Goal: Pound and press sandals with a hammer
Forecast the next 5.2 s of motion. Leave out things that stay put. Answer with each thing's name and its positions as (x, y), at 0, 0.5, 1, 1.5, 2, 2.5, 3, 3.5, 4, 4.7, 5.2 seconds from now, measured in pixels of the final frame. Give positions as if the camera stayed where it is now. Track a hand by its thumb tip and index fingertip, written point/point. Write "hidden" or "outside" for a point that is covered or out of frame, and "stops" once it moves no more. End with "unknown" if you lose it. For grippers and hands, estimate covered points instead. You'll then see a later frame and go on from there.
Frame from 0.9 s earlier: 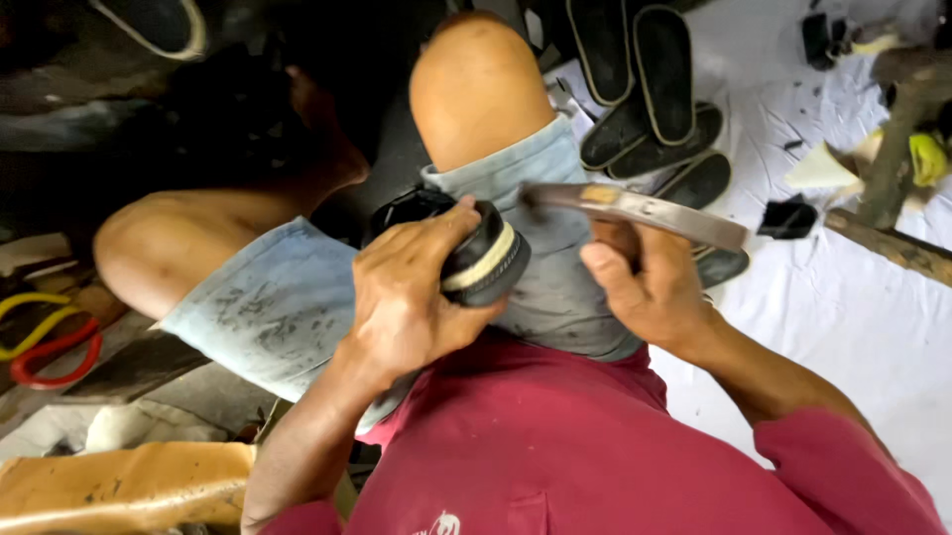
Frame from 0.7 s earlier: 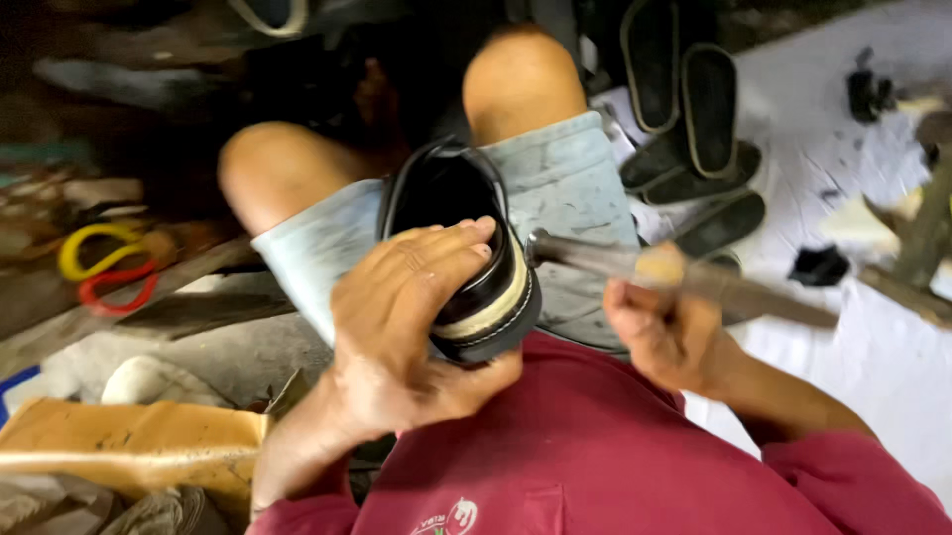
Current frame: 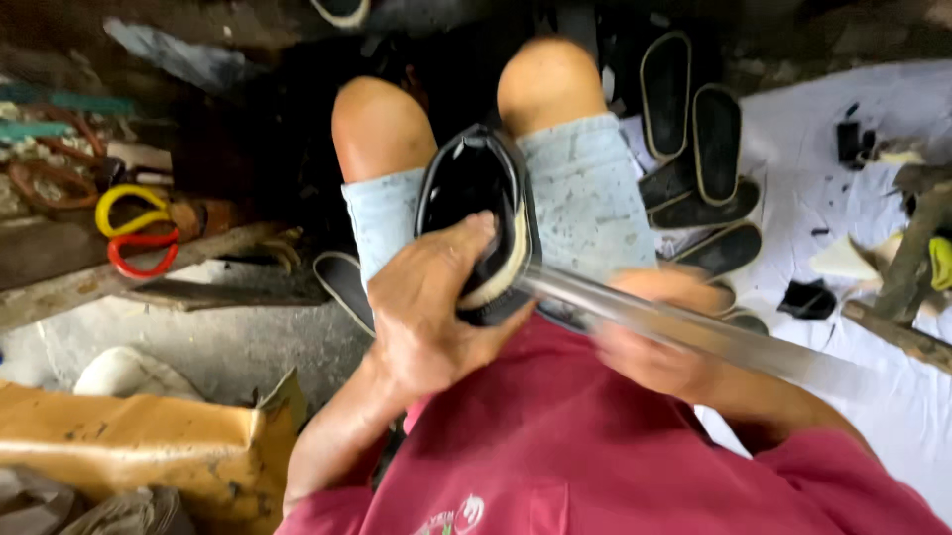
black sandal with cream trim: (476, 215) (468, 205) (480, 190) (458, 188) (403, 279) (495, 272) (508, 265) (518, 250) (516, 247) (497, 237) (508, 231)
metal hammer with wooden handle: (669, 327) (598, 286) (664, 248) (563, 283) (678, 228) (597, 200) (647, 259) (587, 297) (584, 303) (598, 307) (612, 296)
left hand: (538, 272)/(484, 222) (512, 280)/(456, 248) (457, 287)/(390, 236) (432, 278)/(394, 233) (332, 201)/(363, 151) (487, 139)/(513, 153) (502, 210)/(488, 164) (492, 222)/(487, 182) (490, 217)/(486, 178) (489, 373)/(528, 271) (475, 378)/(513, 239)
right hand: (608, 309)/(610, 309) (570, 307)/(575, 302) (587, 286)/(590, 299) (507, 287)/(518, 262) (608, 266)/(613, 230) (572, 203)/(606, 176) (596, 266)/(625, 248) (565, 304)/(594, 276) (563, 298)/(595, 272) (572, 318)/(597, 295) (579, 300)/(609, 287)

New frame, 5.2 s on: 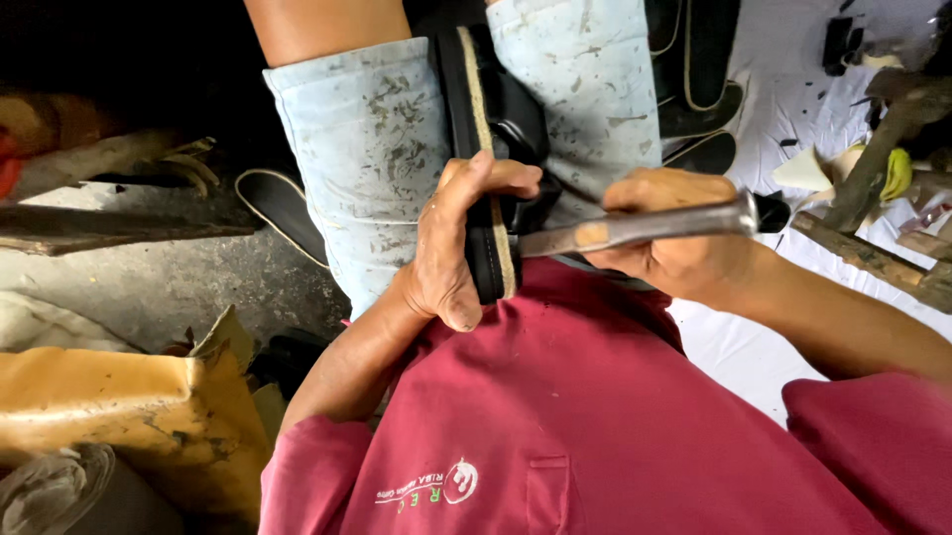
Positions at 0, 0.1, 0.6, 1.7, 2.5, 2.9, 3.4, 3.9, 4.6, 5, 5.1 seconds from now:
black sandal with cream trim: (494, 149) (494, 140) (481, 131) (516, 171) (510, 147) (503, 123) (497, 127) (494, 115) (489, 148) (492, 142) (470, 139)
metal hammer with wooden handle: (617, 230) (602, 210) (617, 295) (667, 179) (665, 155) (633, 193) (619, 225) (633, 157) (708, 216) (573, 211) (621, 229)
left hand: (458, 342)/(500, 159) (461, 343)/(496, 158) (498, 245)/(552, 163) outside/(555, 101) outside/(548, 39) outside/(541, 16) outside/(535, 8) outside (404, 39)/(452, 15) (411, 47)/(453, 30) (387, 60)/(432, 42)
right hand: (578, 236)/(612, 218) (568, 217)/(601, 201) (598, 275)/(610, 246) (630, 160)/(677, 120) (622, 105)/(683, 82) (594, 141)/(660, 117) (586, 176)/(647, 141) (590, 152)/(645, 117) (641, 247)/(632, 195) (593, 252)/(617, 204) (610, 271)/(624, 230)

